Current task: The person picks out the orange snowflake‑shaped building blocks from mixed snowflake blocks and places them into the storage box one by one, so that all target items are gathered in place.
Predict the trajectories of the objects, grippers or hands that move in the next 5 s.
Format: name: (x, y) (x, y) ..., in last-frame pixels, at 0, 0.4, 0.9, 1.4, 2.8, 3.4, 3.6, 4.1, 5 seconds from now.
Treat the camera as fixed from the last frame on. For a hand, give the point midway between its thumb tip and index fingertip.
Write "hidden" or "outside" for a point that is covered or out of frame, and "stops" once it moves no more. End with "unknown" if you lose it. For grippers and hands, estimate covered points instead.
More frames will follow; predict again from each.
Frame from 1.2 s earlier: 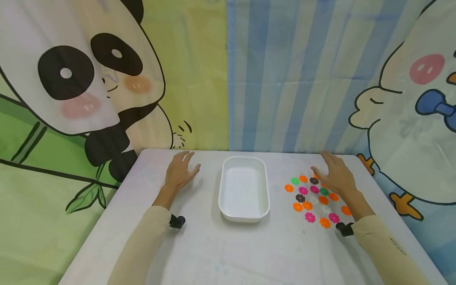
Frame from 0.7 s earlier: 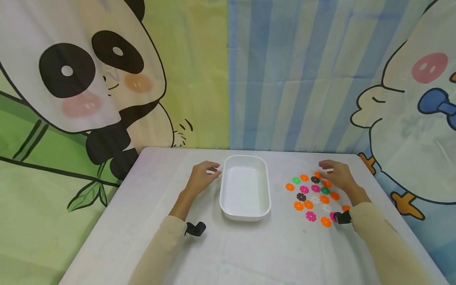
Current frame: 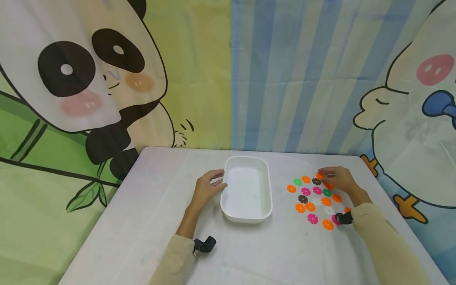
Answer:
orange snowflake block: (320, 176) (321, 175) (319, 171) (292, 154) (233, 169) (233, 173) stops
right hand: (320, 176) (320, 177) (317, 171) (291, 155) (230, 170) (230, 173) (230, 168) (260, 145) (306, 181)

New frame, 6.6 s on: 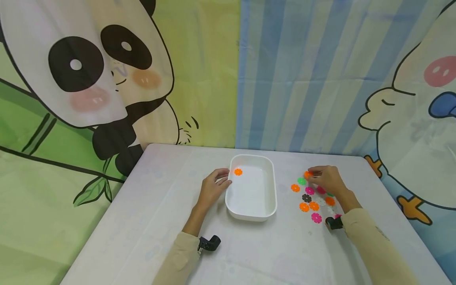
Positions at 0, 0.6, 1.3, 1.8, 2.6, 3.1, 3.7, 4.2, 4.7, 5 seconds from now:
orange snowflake block: (308, 175) (281, 157) (253, 176) (253, 175) (253, 177) (256, 178) (252, 179) stops
right hand: (307, 176) (281, 158) (251, 167) (249, 176) stops

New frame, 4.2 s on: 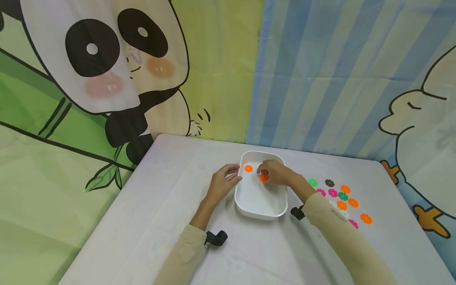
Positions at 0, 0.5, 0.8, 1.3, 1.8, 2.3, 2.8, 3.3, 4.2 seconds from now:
orange snowflake block: (264, 177) (263, 179) (264, 177) (261, 161) (247, 145) (248, 157) (247, 167) (246, 174) (246, 175)
right hand: (259, 179) (260, 181) (261, 177) (258, 162) (246, 146) (246, 157) (246, 169) (245, 175) (245, 176)

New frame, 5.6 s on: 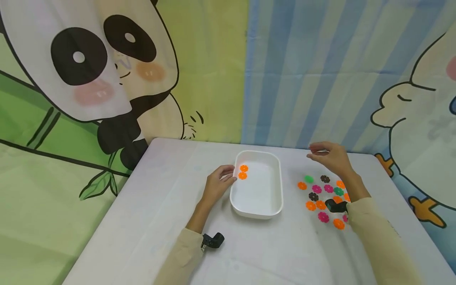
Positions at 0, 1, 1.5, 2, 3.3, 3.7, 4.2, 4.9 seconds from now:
orange snowflake block: (341, 184) (341, 184) (342, 183) (342, 182) (339, 176) (316, 162) (276, 160) (242, 173)
right hand: (308, 151) (341, 183) (341, 183) (339, 183) (338, 176) (316, 163) (275, 160) (241, 173)

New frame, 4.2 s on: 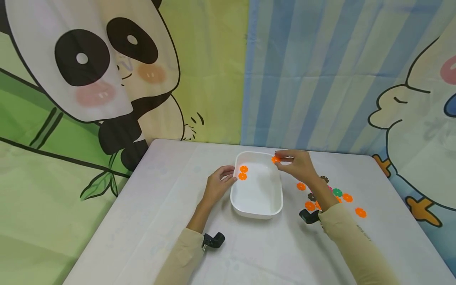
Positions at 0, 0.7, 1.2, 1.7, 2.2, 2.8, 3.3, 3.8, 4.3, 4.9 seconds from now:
orange snowflake block: (276, 160) (243, 173) (241, 181) stops
right hand: (275, 160) (241, 174) (238, 182) (238, 184) (239, 182) (243, 173) (281, 172) (299, 186) stops

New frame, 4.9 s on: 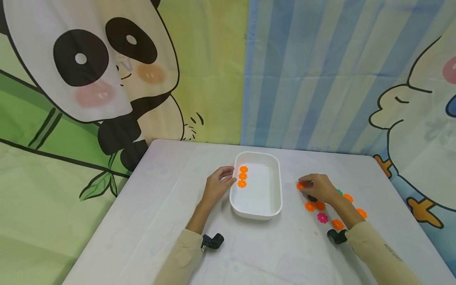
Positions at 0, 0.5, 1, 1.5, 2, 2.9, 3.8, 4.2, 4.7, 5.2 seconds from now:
orange snowflake block: (301, 186) (301, 185) (300, 186) (299, 186) (292, 176) (250, 177) (240, 190) stops
right hand: (299, 187) (298, 187) (298, 189) (296, 189) (291, 177) (247, 179) (237, 192) (237, 193) (239, 191) (240, 187)

